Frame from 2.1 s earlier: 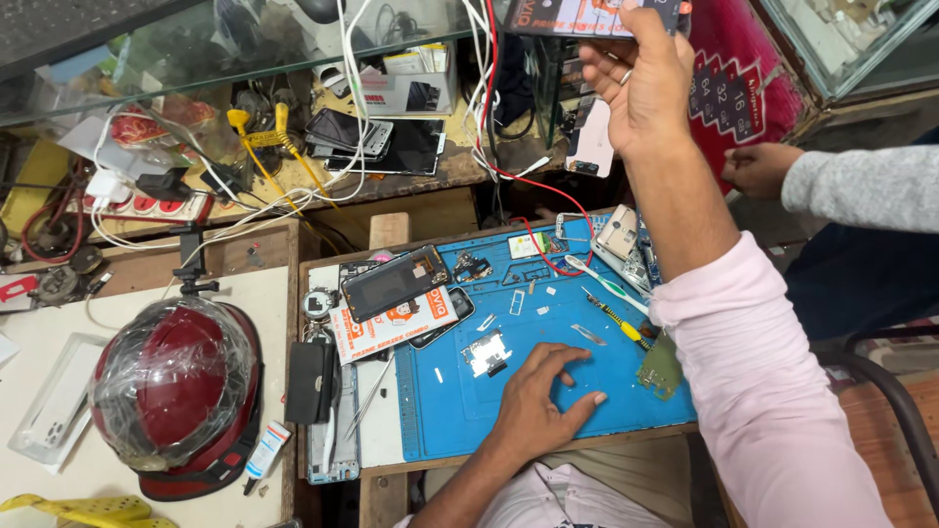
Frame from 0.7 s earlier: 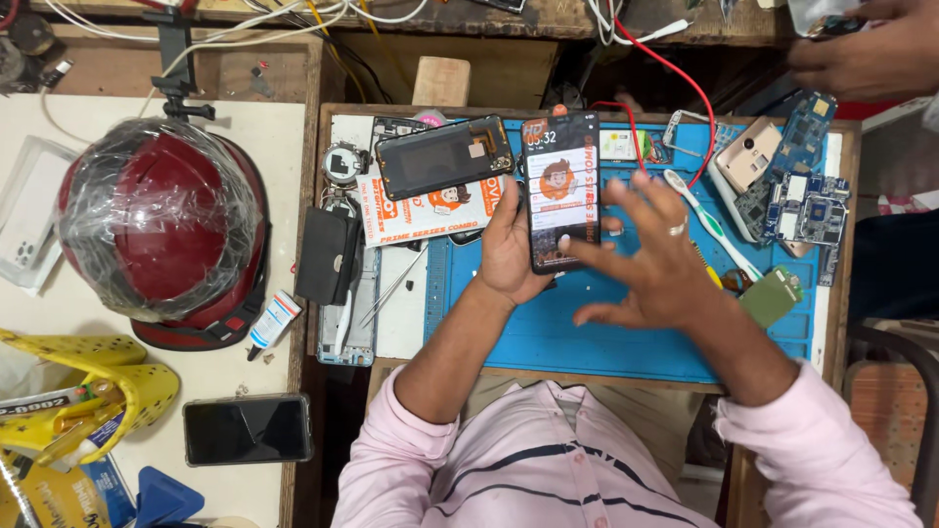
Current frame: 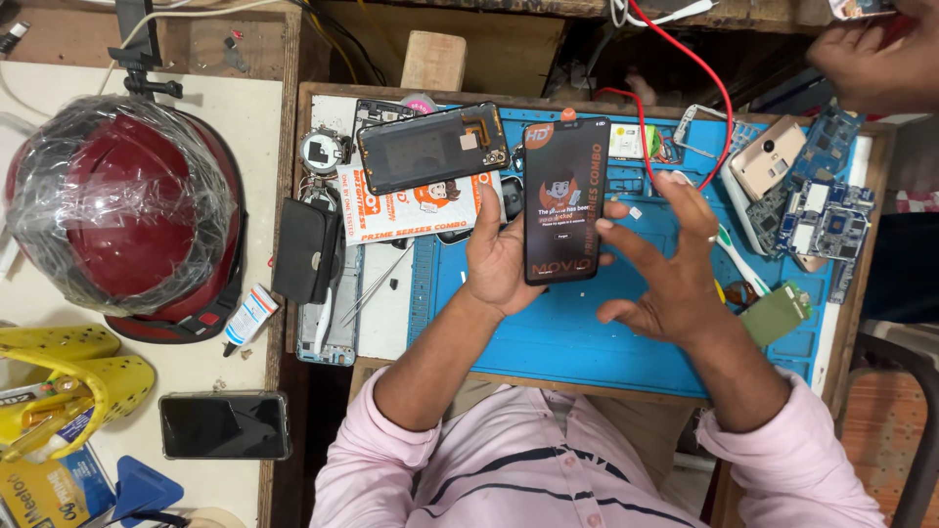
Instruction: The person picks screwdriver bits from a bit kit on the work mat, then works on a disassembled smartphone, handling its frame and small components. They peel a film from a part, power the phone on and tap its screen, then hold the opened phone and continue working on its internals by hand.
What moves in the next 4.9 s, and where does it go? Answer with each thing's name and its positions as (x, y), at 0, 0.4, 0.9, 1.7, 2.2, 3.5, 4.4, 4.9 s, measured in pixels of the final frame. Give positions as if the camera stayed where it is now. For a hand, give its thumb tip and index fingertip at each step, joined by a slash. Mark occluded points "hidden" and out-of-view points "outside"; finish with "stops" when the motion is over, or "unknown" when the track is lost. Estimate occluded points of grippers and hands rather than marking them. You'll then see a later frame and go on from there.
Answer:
opened smartphone with printed screen film: (563, 202) (563, 204) (565, 206) (552, 199) (555, 200) (553, 204) (640, 260) (659, 264)
left hand: (472, 188)/(594, 178) (471, 192)/(595, 184) (471, 195)/(599, 188) (494, 186)/(581, 178) (493, 186)/(584, 181) (497, 191)/(584, 190) (647, 323)/(646, 223) (630, 304)/(654, 234)
right hand: (591, 315)/(601, 225) (574, 328)/(584, 243) (636, 262)/(637, 271) (590, 293)/(599, 290) (594, 285)/(601, 281) (594, 285)/(603, 276) (658, 323)/(674, 204) (688, 320)/(692, 210)

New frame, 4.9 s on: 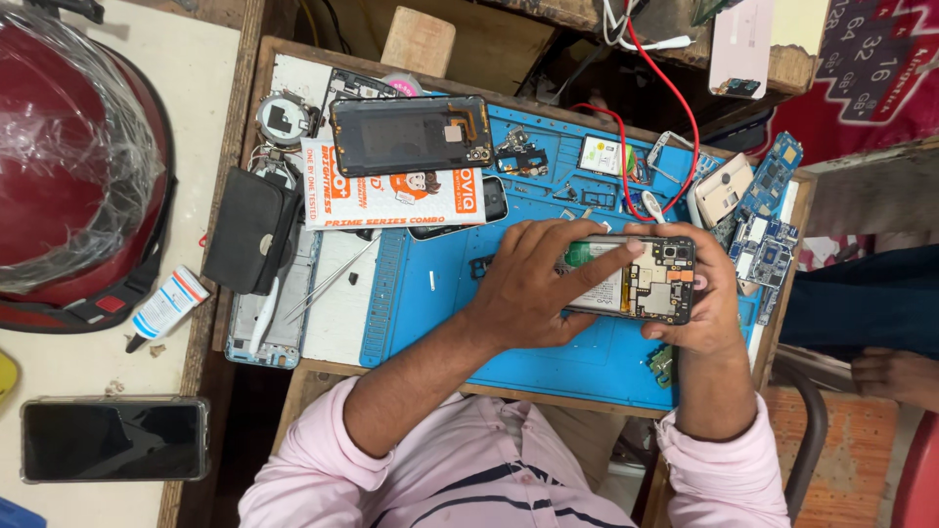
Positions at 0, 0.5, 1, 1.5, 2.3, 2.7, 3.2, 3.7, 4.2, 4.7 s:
opened smartphone with printed screen film: (628, 277) (625, 273) (616, 269) (560, 232) (546, 226) (545, 225) stops
left hand: (594, 314)/(633, 247) (595, 316)/(639, 248) (607, 322)/(631, 237) (530, 243)/(580, 216) (484, 204)/(577, 213) (486, 202)/(577, 209) stops
right hand: (651, 333)/(659, 229) (650, 332)/(654, 221) (643, 321)/(645, 216) (636, 288)/(625, 223) (531, 360)/(554, 266) (543, 364)/(563, 260) (546, 371)/(555, 271) (561, 305)/(545, 289) (537, 341)/(554, 256) (563, 309)/(550, 292)

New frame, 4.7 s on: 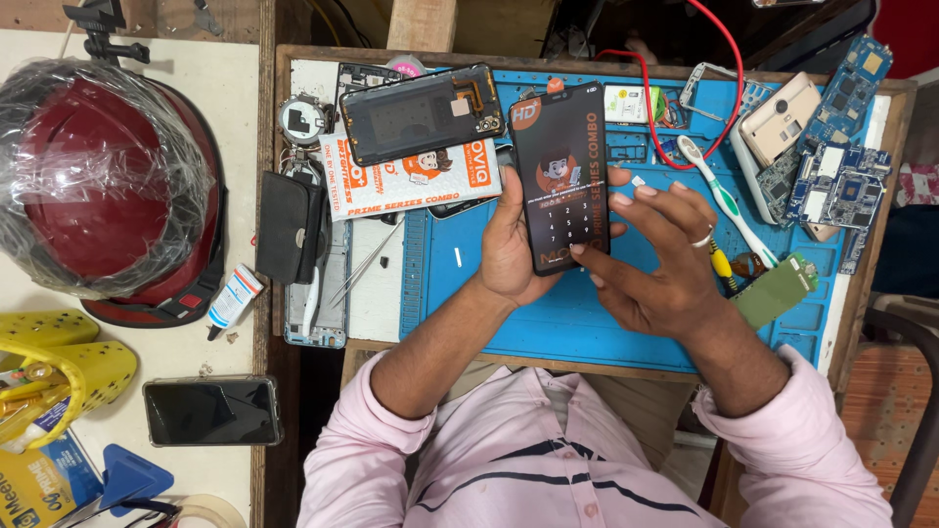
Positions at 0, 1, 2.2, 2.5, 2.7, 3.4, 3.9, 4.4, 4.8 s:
right hand: (594, 271)/(577, 253) (628, 244)/(610, 239) (606, 257)/(619, 255) (623, 254)/(619, 254) (641, 265)/(629, 267) (626, 247)/(658, 280) (624, 244)/(653, 275) (597, 251)/(626, 256) (601, 250)/(622, 252)

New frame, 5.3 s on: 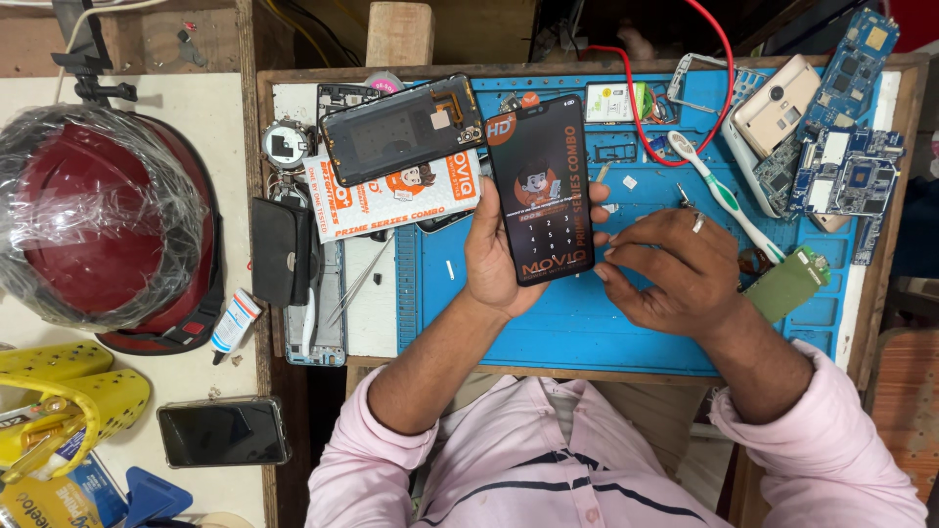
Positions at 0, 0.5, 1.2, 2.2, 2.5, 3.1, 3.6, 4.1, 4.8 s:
opened smartphone with printed screen film: (541, 191) (541, 190) (543, 188) (543, 190) (543, 191) (555, 192) (581, 177) (586, 207) (591, 207)
right hand: (594, 256)/(613, 257) (595, 256)/(614, 256) (596, 256)/(615, 254) (602, 253)/(618, 251) (602, 252)/(618, 252) (626, 239)/(594, 209) (619, 238)/(620, 198) (625, 231)/(615, 196) (629, 215)/(625, 204)

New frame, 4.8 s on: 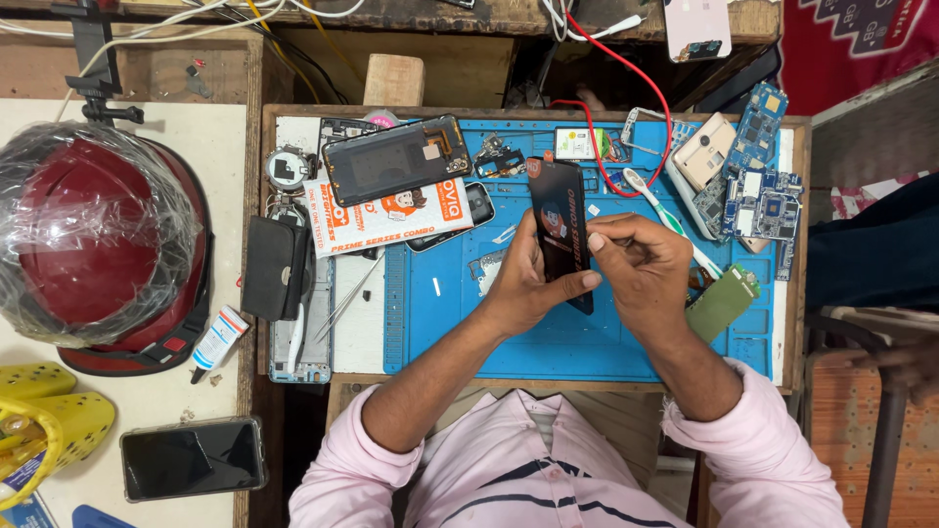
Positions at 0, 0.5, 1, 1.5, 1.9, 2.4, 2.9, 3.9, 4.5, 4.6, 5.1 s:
opened smartphone with printed screen film: (562, 232) (562, 234) (564, 228) (567, 228) (567, 227) (567, 224) (548, 239) (553, 265) (551, 264) (551, 264) (552, 274)
left hand: (594, 278)/(572, 214) (596, 280)/(571, 218) (601, 276)/(572, 220) (604, 276)/(572, 221) (602, 279)/(572, 217) (605, 270)/(557, 210) (558, 260)/(553, 181) (507, 225)/(584, 240) (514, 223)/(584, 229) (513, 223)/(582, 233) (523, 238)/(579, 260)
right hand: (594, 238)/(591, 229) (598, 240)/(593, 234) (604, 237)/(599, 229) (607, 236)/(604, 229) (606, 236)/(603, 231) (614, 233)/(607, 225) (595, 245)/(594, 225) (577, 250)/(584, 235) (570, 254)/(573, 238) (567, 252)/(572, 238) (573, 259)/(582, 246)

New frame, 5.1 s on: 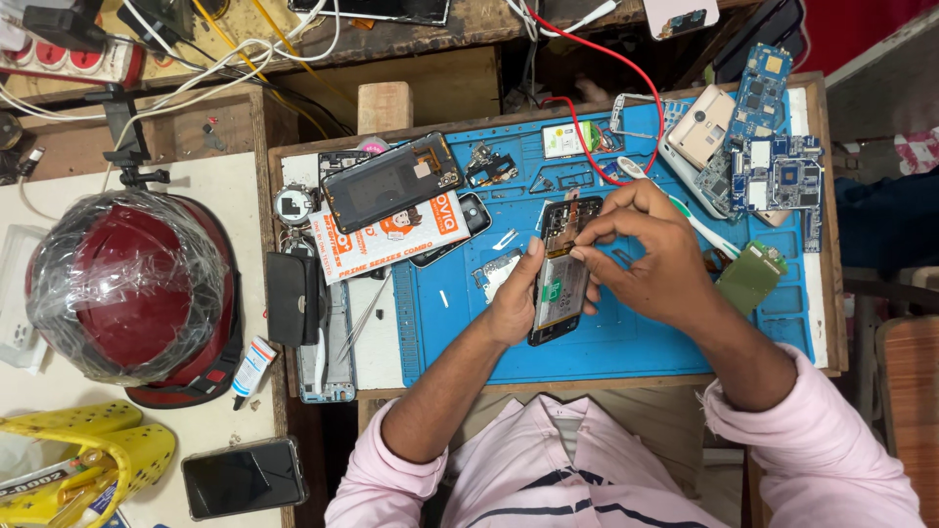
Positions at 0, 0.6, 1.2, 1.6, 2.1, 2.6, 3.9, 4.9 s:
opened smartphone with printed screen film: (563, 271) (556, 262) (560, 261) (537, 241) (410, 267) (414, 277) (553, 269) (531, 259)
detached black phone display panel: (390, 182) (390, 182) (390, 182) (390, 182) (390, 178) (469, 164) (614, 199) (579, 213)
left hand: (528, 239)/(591, 254) (512, 229)/(581, 232) (522, 234)/(583, 218) (480, 217)/(556, 191) (334, 267)/(420, 200) (341, 280)/(438, 197) (528, 271)/(582, 217) (481, 268)/(536, 216)
right hand: (576, 256)/(583, 241) (579, 247)/(582, 232) (579, 255)/(567, 236) (588, 224)/(577, 195) (461, 158)/(469, 125) (552, 124)/(545, 90) (597, 211)/(600, 193) (552, 218)/(556, 204)

